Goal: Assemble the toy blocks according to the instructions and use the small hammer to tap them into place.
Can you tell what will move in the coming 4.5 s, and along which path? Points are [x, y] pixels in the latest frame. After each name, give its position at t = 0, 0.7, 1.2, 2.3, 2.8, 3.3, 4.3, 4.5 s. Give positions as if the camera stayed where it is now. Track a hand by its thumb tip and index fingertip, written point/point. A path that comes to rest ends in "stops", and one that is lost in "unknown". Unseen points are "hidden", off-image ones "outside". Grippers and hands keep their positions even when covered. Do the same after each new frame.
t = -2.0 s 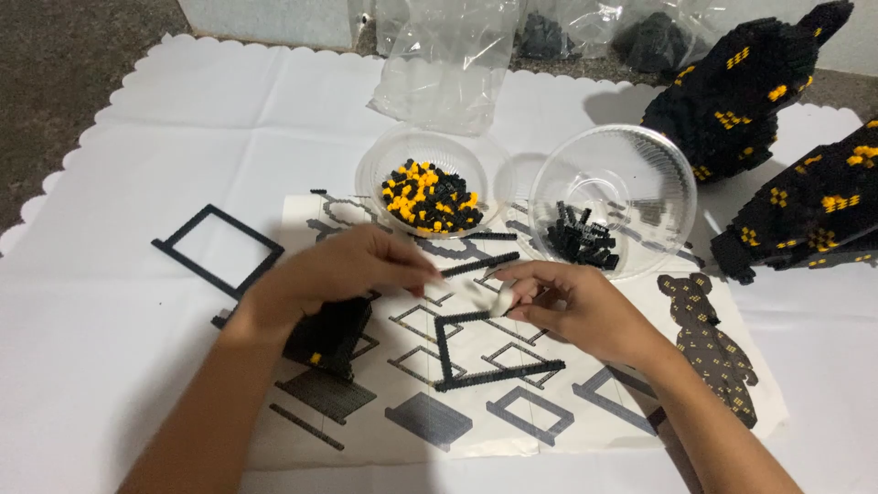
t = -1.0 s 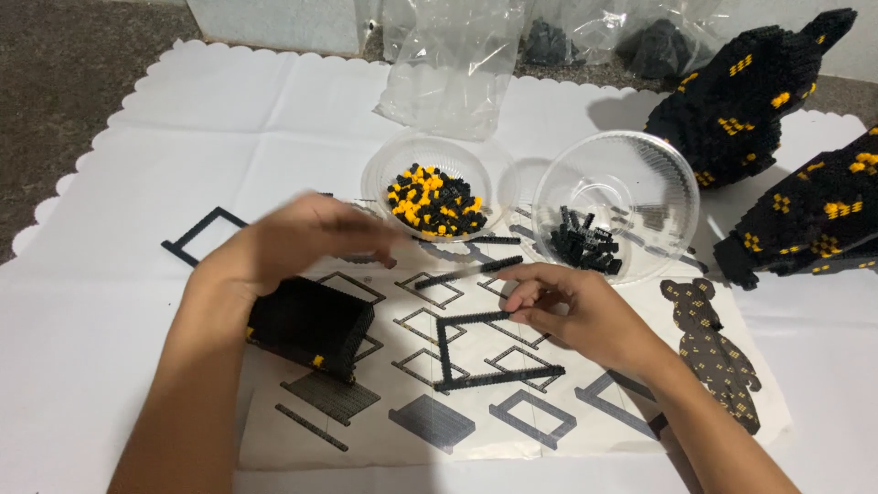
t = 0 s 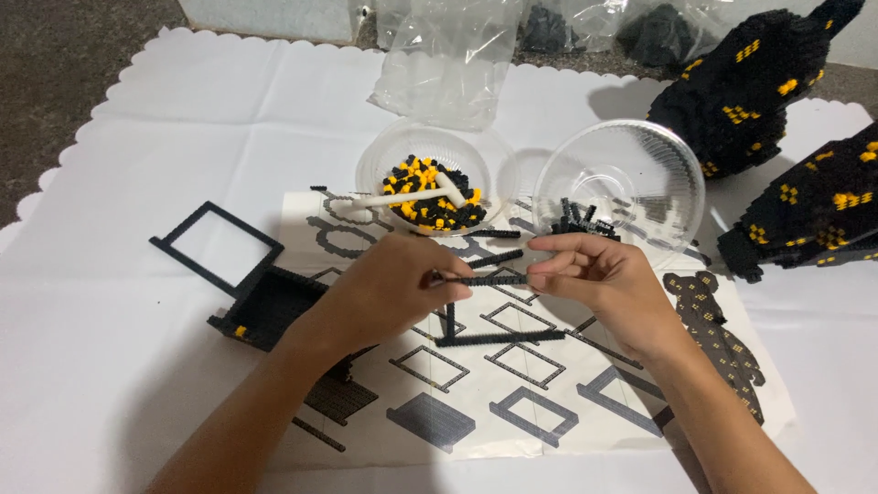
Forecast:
left hand: [463, 284]/[464, 280] [455, 289]/[465, 285] [454, 290]/[462, 287] [450, 289]/[458, 290] [455, 286]/[466, 279] [447, 274]/[458, 280] [428, 275]/[456, 261] [428, 274]/[456, 259]
right hand: [535, 286]/[534, 245] [539, 293]/[524, 255] [565, 265]/[553, 230] [586, 254]/[578, 227] [588, 238]/[583, 217] [589, 236]/[577, 215] stops

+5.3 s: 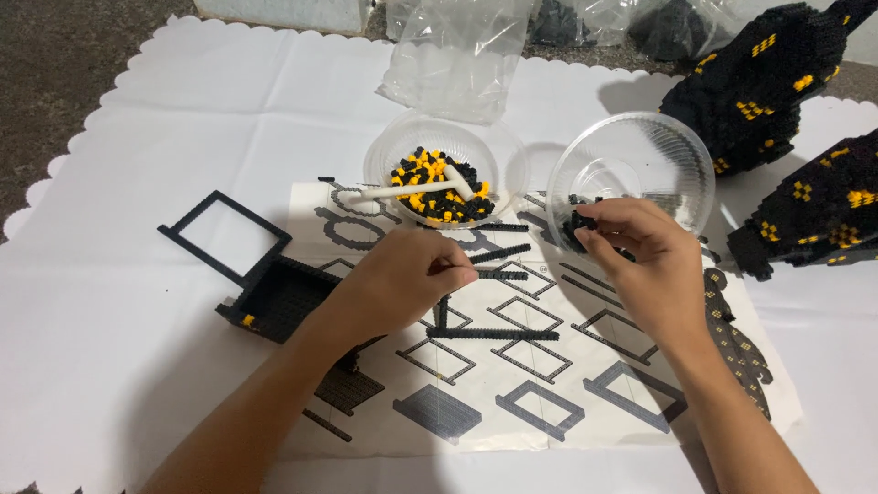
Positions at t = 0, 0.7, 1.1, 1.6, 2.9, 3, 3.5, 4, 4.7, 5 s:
tiny black brick: [579, 222] [556, 248] [549, 256] [550, 256] [520, 282] stops
left hand: [462, 270]/[465, 280] [466, 276]/[475, 278] [491, 308]/[493, 282] [497, 275]/[501, 272] [508, 274]/[515, 265] [509, 275]/[516, 267] [511, 285]/[522, 276] stops
right hand: [586, 237]/[583, 210] [565, 262]/[554, 239] [558, 276]/[547, 245] [557, 276]/[551, 241] [536, 302]/[522, 266] stops

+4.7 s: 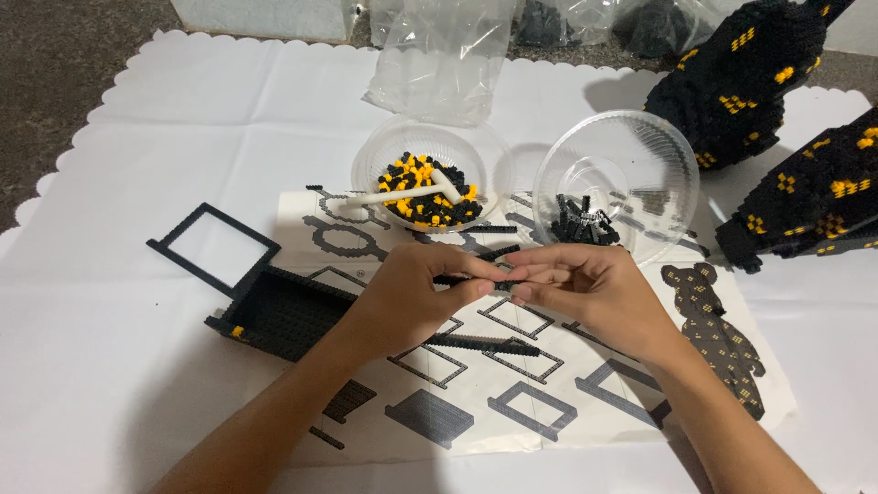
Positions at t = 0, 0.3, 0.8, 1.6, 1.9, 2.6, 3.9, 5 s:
small white hammer: [403, 193] [403, 193] [403, 193] [403, 193] [408, 191] [395, 221] [456, 283] [416, 279]
black U-shaped block frame: [465, 312] [465, 311] [465, 311] [461, 328] [459, 325] [458, 327] [471, 333] [475, 332]
left hand: [491, 285]/[505, 275] [492, 287]/[507, 274] [489, 282]/[506, 273] [482, 289]/[489, 282] [406, 201]/[397, 174] [412, 210]/[433, 212] [416, 270]/[429, 280] [375, 257]/[387, 271]
right hand: [522, 301]/[507, 264] [520, 300]/[507, 263] [516, 299]/[507, 264] [513, 307]/[496, 280] [510, 297]/[491, 277] [510, 308]/[488, 271] [524, 308]/[499, 271] [522, 307]/[501, 281]

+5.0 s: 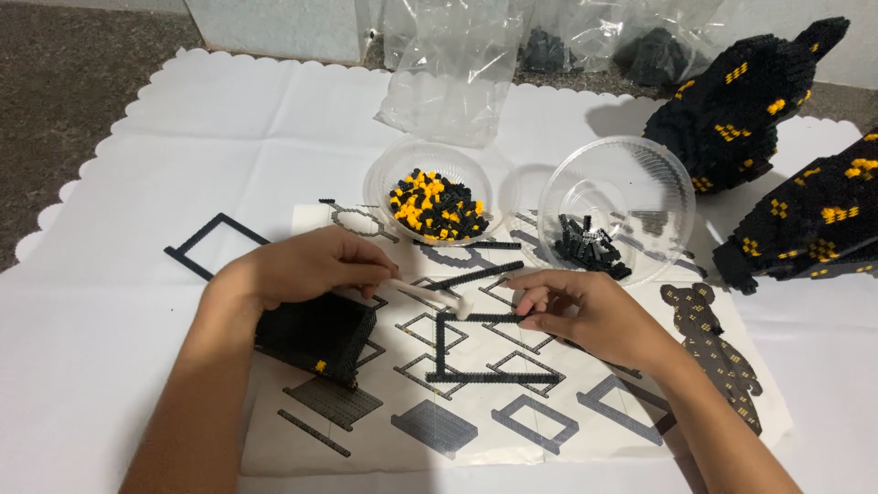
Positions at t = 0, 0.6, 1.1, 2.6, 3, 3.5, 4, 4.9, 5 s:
small white hammer: [425, 294] [408, 299] [407, 302] [404, 372] [424, 377] [432, 373] [473, 366] [486, 374] [493, 360]
black U-shaped block frame: [480, 347] [478, 348] [477, 347] [472, 334] [471, 332] [472, 334] [466, 329] [460, 322] [459, 321]
left hand: [386, 271]/[397, 285] [371, 264]/[364, 296] [375, 266]/[371, 289] [378, 432]/[378, 393] [406, 453]/[397, 399] [412, 451]/[409, 398] [459, 437]/[450, 394] [469, 434]/[459, 395] [471, 432]/[464, 388]
right hand: [526, 324]/[506, 299] [527, 324]/[504, 299] [525, 324]/[504, 299] [472, 361]/[452, 298] [467, 362]/[448, 293] [524, 367]/[481, 299] [517, 362]/[476, 295] [525, 355]/[483, 288] [524, 354]/[483, 288]

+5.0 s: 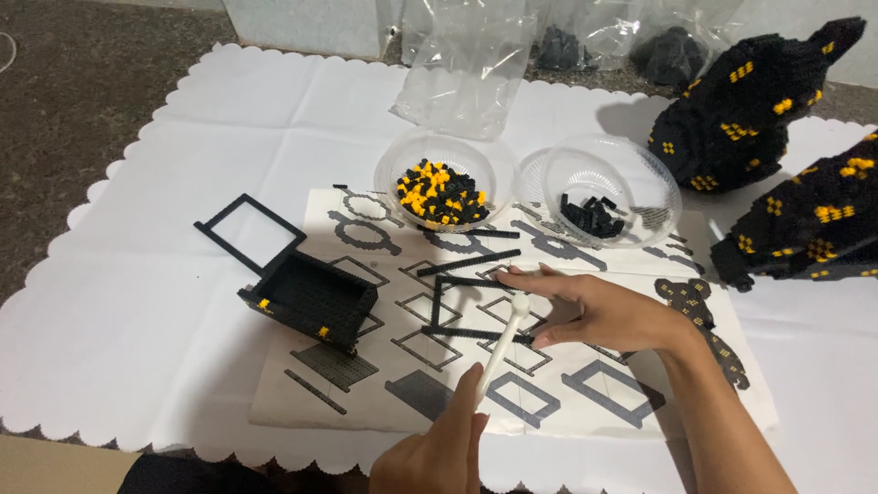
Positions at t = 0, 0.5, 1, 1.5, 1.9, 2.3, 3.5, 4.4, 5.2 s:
small white hammer: [502, 346] [514, 362] [421, 343] [439, 284] [485, 280] [496, 285] [410, 197] [437, 200] [437, 200]
black U-shaped block frame: [472, 309] [469, 308] [472, 309] [470, 312] [469, 314] [468, 314] [474, 319] [488, 293] [478, 278]
left hand: [479, 413]/[474, 370] [494, 418]/[485, 379] [409, 399]/[396, 362] [428, 349]/[418, 313] [470, 339]/[460, 306] [479, 343]/[466, 310] [393, 205]/[382, 195] [500, 273]/[506, 255] [486, 261]/[491, 251]
right hand: [533, 343]/[497, 278] [535, 341]/[497, 276] [533, 341]/[497, 276] [533, 342]/[498, 257] [540, 341]/[513, 236] [537, 343]/[517, 236] [520, 304]/[507, 255] [539, 275]/[533, 237] [621, 207]/[624, 182]

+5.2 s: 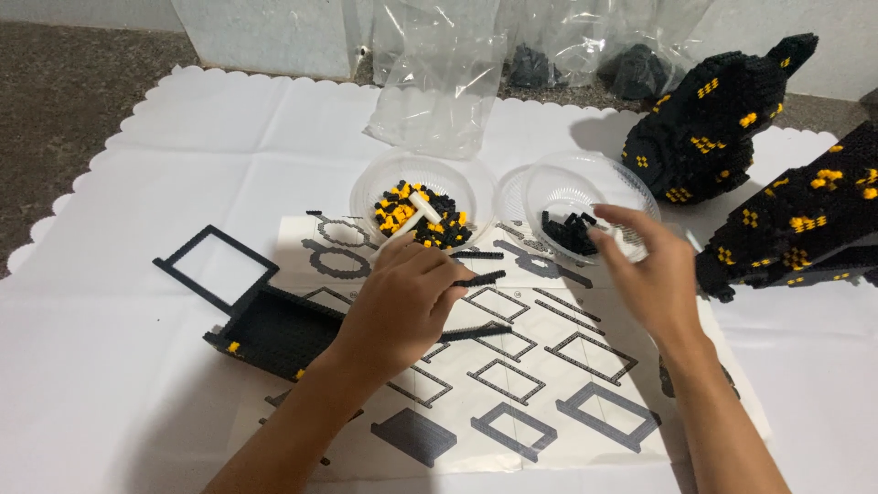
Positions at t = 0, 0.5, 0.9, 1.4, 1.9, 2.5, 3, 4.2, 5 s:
tiny black brick: hidden hidden hidden hidden hidden [538, 219] [572, 229] [555, 234] [548, 240]
left hand: [463, 290]/[467, 279] [452, 283]/[455, 275] [455, 290]/[458, 284] [446, 286]/[454, 285] [449, 288]/[457, 284] [477, 298]/[478, 291] [487, 294]/[489, 286] [462, 295]/[485, 272] [477, 286]/[482, 280]
right hand: [596, 228]/[597, 202] [578, 241]/[571, 219] [474, 216]/[463, 206] [458, 223]/[457, 218] [456, 214]/[462, 216] [543, 219]/[531, 222] [586, 231]/[570, 228] [562, 241]/[550, 228] [560, 250]/[548, 229]

